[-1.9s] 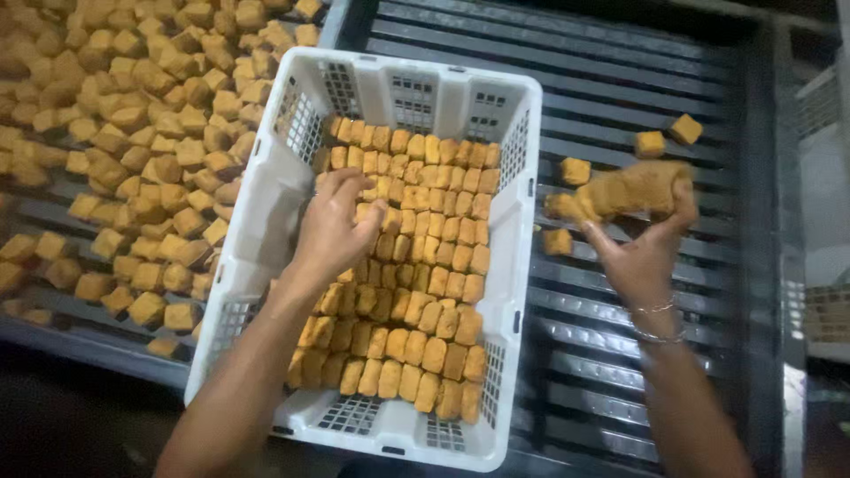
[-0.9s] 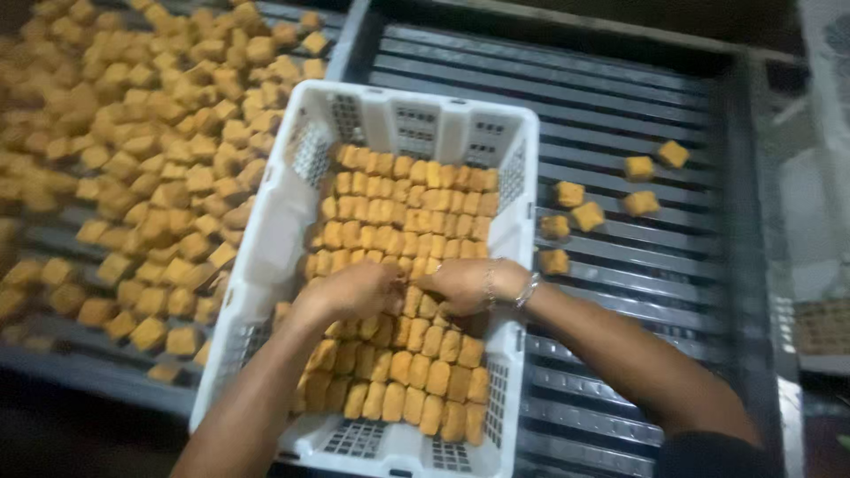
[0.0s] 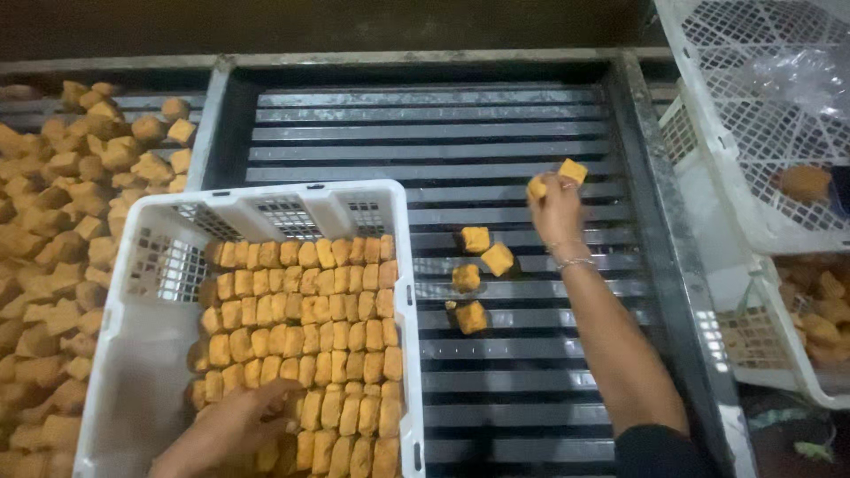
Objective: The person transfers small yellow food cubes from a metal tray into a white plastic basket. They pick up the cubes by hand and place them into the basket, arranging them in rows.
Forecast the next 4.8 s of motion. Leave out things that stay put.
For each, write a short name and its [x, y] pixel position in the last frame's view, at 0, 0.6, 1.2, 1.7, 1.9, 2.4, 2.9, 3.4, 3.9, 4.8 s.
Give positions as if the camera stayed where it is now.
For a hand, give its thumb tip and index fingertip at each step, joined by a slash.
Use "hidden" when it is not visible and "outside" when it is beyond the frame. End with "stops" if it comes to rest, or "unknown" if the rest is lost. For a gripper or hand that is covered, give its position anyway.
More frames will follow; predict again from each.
bunch of yellow food cubes: [547, 185] [541, 170] [518, 246] [497, 219] [495, 216] [476, 244] [423, 267] [288, 423] hidden hidden
left hand: [295, 422]/[300, 386] [294, 421]/[297, 385] [308, 414]/[308, 397] [309, 427]/[318, 395] [310, 427]/[320, 387] [318, 411]/[311, 401] [244, 386]/[239, 370] [258, 405]/[255, 408] [266, 407]/[265, 407] [296, 403]/[279, 408]
right hand: [531, 196]/[540, 176] [531, 188]/[543, 157] [510, 270]/[523, 240] [483, 249]/[499, 212] [477, 236]/[505, 201] [470, 257]/[488, 237] [401, 330]/[431, 253] [327, 435]/[317, 412] [280, 413]/[273, 394] [449, 273]/[439, 264]

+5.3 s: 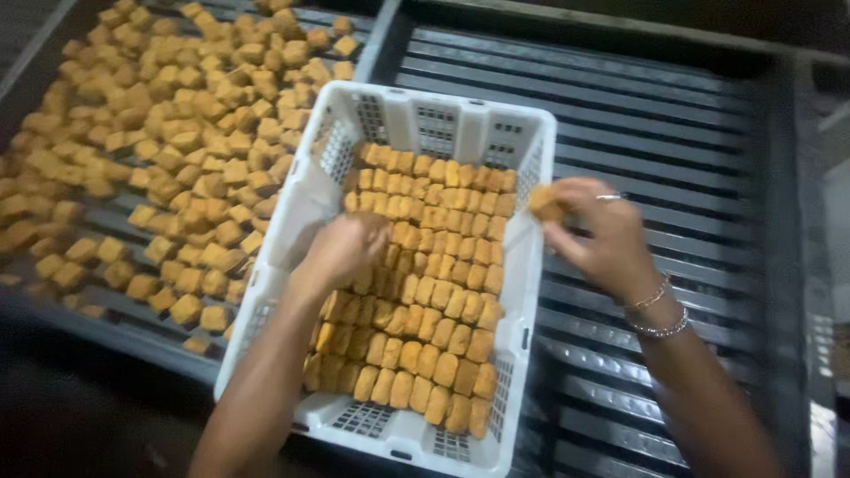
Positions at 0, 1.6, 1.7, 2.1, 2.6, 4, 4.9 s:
white plastic basket: [401, 272] [270, 290] [254, 294] [216, 326] [199, 323] [211, 289] [242, 259]
left hand: [385, 231]/[386, 226] [124, 289]/[129, 290] [97, 324]/[94, 317] [64, 373]/[61, 371] [38, 373]/[34, 375] [32, 308]/[20, 324] [181, 274]/[171, 287]

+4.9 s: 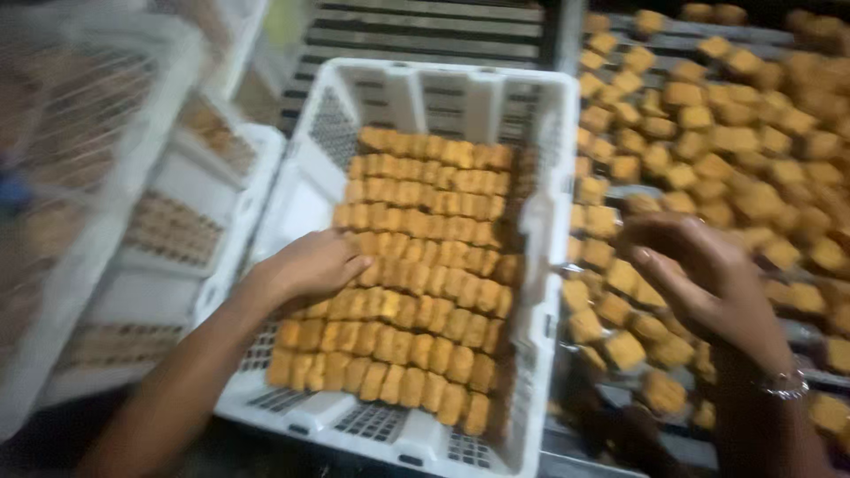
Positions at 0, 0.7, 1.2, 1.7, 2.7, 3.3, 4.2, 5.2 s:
bunch of yellow food cubes: hidden hidden outside outside outside outside [448, 260] hidden
left hand: [372, 261]/[353, 271] [402, 248]/[396, 212] [523, 237]/[514, 200] [533, 253]/[520, 215] [530, 254]/[515, 213] [485, 249]/[466, 209] [418, 251]/[427, 245] [444, 267]/[436, 251]
right hand: [635, 260]/[626, 234] outside outside outside [837, 303]/outside [798, 286]/outside [478, 272]/[457, 269] [768, 329]/[753, 302]

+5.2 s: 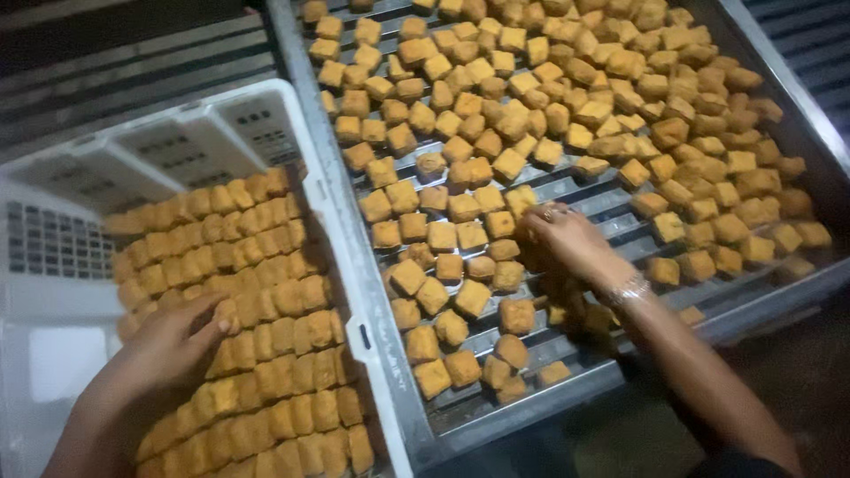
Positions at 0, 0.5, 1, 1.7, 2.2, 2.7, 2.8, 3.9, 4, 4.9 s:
bunch of yellow food cubes: [523, 203] [566, 205] [612, 271] [566, 195] [523, 186] [513, 201] [508, 201] [496, 195] [496, 187] hidden
left hand: [229, 321]/[222, 305] [236, 317]/[228, 297] [235, 321]/[225, 300] [234, 325]/[224, 306] [231, 330]/[227, 307] [233, 322]/[228, 306] [230, 321]/[226, 306] [212, 335]/[204, 306] [198, 331]/[191, 321] outside/[12, 321]
right hand: [542, 233]/[522, 217] [577, 230]/[567, 209] [605, 286]/[621, 262] [537, 217]/[568, 189] [523, 213]/[532, 174] [496, 235]/[522, 189] [494, 232]/[514, 184] [489, 223]/[482, 204] [485, 215]/[481, 204] [131, 334]/[86, 348]

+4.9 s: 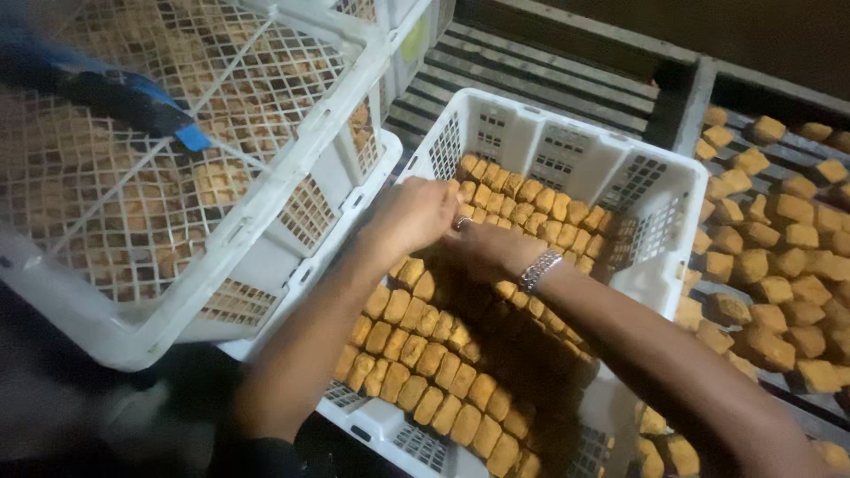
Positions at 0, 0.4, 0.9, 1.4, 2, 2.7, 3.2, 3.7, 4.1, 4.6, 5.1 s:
left hand: [457, 192]/[447, 201] [468, 205]/[437, 231] [554, 211]/[540, 221] [816, 250]/[792, 253] [621, 288]/[607, 263] [577, 313]/[577, 283] [591, 320]/[583, 288] [595, 320]/[582, 289] [601, 326]/[585, 296] [609, 333]/[596, 296] [632, 304]/[629, 275]
right hand: [477, 257]/[436, 240] [460, 255]/[445, 241] [645, 291]/[650, 261] [831, 428]/outside outside outside outside outside outside [823, 363]/outside [815, 357]/outside

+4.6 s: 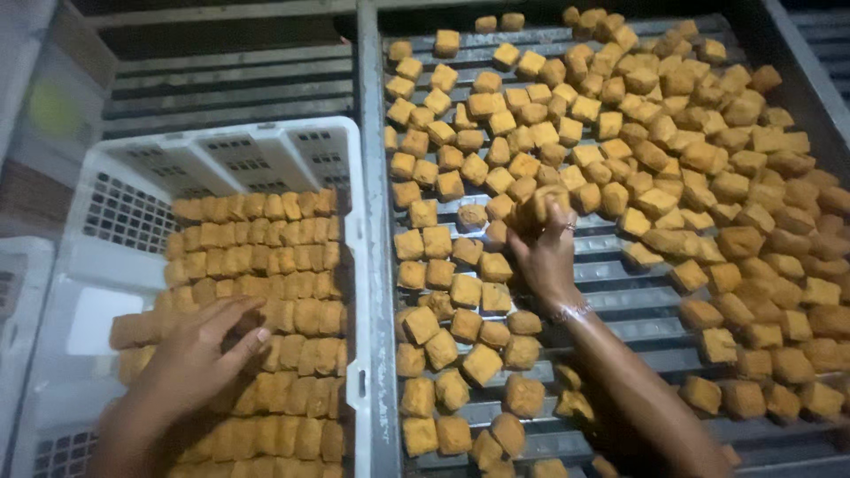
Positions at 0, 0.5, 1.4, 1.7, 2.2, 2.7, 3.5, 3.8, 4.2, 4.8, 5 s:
bunch of yellow food cubes: [539, 210] [528, 210] [274, 264] [271, 276] [289, 282] stops
bunch of yellow food cubes: hidden hidden hidden hidden hidden [491, 288] [486, 226] [465, 234] [502, 197] [441, 209] [446, 206]
left hand: [265, 330]/[253, 297] [224, 307]/[229, 275] [235, 255]/[256, 263] [244, 282]/[253, 284] [248, 283]/[255, 259] [248, 290]/[249, 257] [246, 296]/[249, 274] [247, 295]/[250, 264] stops
right hand: [512, 234]/[553, 199] [506, 232]/[538, 194] [298, 283]/[255, 270] [270, 295]/[273, 287] [501, 251]/[490, 241] [498, 310]/[486, 266] [468, 267]/[477, 227] [483, 254]/[456, 232] [473, 220]/[508, 185] [425, 243]/[452, 196] [432, 244]/[447, 194]

